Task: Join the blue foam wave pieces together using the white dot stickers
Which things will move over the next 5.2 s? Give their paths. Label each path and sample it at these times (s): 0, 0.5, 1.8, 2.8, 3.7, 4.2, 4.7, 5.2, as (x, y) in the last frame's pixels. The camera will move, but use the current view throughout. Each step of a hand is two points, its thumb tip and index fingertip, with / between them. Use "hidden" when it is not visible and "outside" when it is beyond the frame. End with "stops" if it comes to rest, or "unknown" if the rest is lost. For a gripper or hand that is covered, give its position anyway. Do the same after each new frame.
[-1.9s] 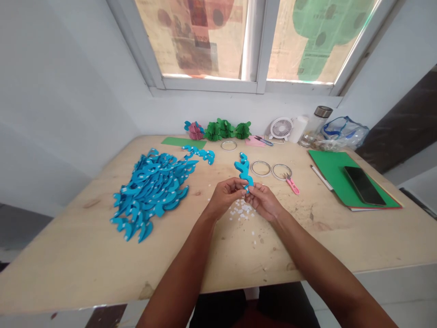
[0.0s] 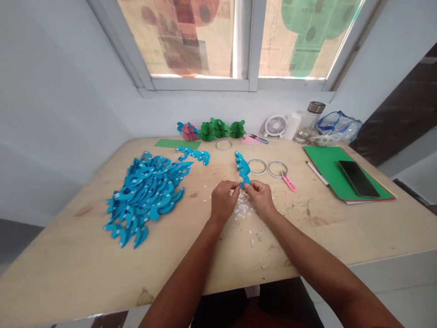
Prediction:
left hand: (238, 187)/(242, 188) (240, 188)/(243, 186) (238, 187)/(240, 189) (237, 189)/(238, 193) (237, 189)/(238, 190) (237, 190)/(238, 195) (236, 189)/(237, 193) (234, 192)/(235, 197)

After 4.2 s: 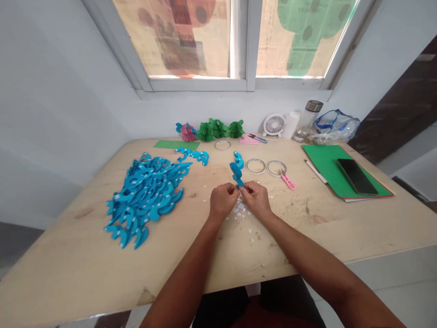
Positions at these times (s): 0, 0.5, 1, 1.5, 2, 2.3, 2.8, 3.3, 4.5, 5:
left hand: (236, 189)/(238, 194) (236, 188)/(237, 192) (233, 192)/(234, 196) (235, 191)/(236, 193) (237, 191)/(236, 191) (236, 192)/(236, 192) (239, 190)/(236, 189) (237, 189)/(238, 189) stops

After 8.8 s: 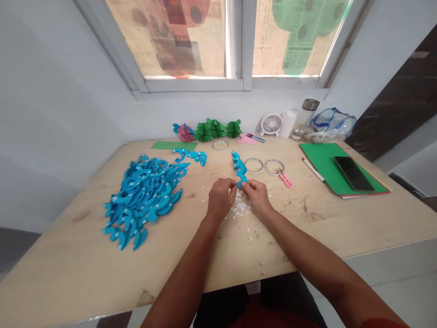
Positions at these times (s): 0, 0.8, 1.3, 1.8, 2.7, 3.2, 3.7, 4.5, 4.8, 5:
blue foam wave chain: (241, 172) (243, 172) (235, 177) (230, 181) (235, 178) (234, 182) (234, 182) (234, 184) stops
left hand: (234, 187)/(237, 186) (230, 189)/(232, 190) (231, 180)/(231, 176) (228, 180)/(227, 178) (200, 180)/(203, 176) unknown
right hand: (241, 183)/(243, 191) (244, 182)/(245, 189) (237, 187)/(240, 194) (237, 188)/(235, 192) (238, 187)/(237, 189) (237, 188)/(236, 191) stops

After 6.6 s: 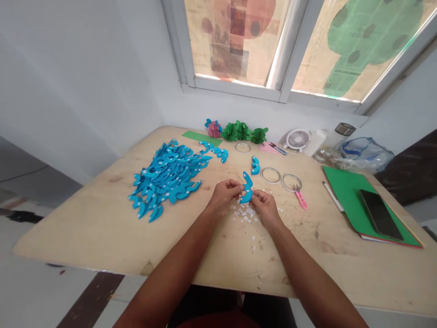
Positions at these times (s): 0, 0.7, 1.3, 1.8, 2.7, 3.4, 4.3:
right hand: (250, 196)/(246, 196) (249, 197)/(246, 196) (251, 195)/(247, 197) (250, 196)/(247, 195) (249, 196)/(247, 197) (248, 197)/(248, 201) (245, 199)/(246, 206)

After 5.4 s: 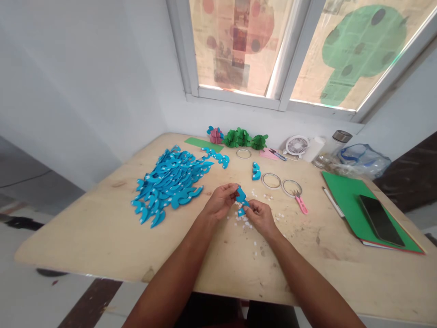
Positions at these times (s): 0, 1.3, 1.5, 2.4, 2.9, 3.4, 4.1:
blue foam wave chain: (242, 202) (250, 206) (251, 207) stops
blue foam wave piece with white dots: (241, 198) (250, 203) (251, 203) (249, 205) stops
left hand: (240, 187)/(239, 189) (248, 195)/(248, 189) (249, 196)/(250, 193) (247, 195)/(250, 195) stops
right hand: (244, 208)/(245, 214) (252, 200)/(250, 203) (252, 200)/(250, 200) stops

